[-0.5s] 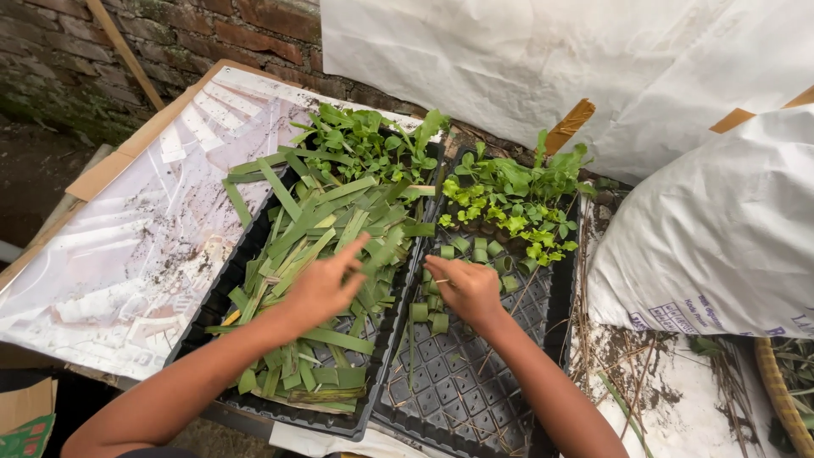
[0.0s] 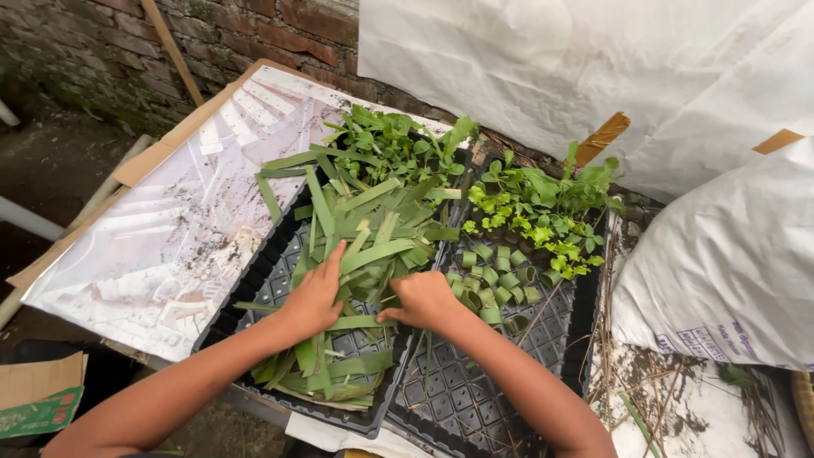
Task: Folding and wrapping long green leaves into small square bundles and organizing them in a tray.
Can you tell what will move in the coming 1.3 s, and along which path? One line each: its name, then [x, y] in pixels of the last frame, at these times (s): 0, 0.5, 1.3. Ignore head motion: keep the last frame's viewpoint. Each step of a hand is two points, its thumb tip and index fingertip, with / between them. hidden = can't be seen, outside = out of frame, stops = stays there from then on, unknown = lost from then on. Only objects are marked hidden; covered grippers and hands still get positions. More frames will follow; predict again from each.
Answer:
bunch of long green leaf strips: [350, 277] [353, 269] [366, 271]
left hand: [341, 300]/[343, 241] [354, 268]/[350, 231] [361, 250]/[356, 223]
right hand: [382, 321]/[400, 294] [353, 273]/[391, 287] [382, 267]/[413, 289]

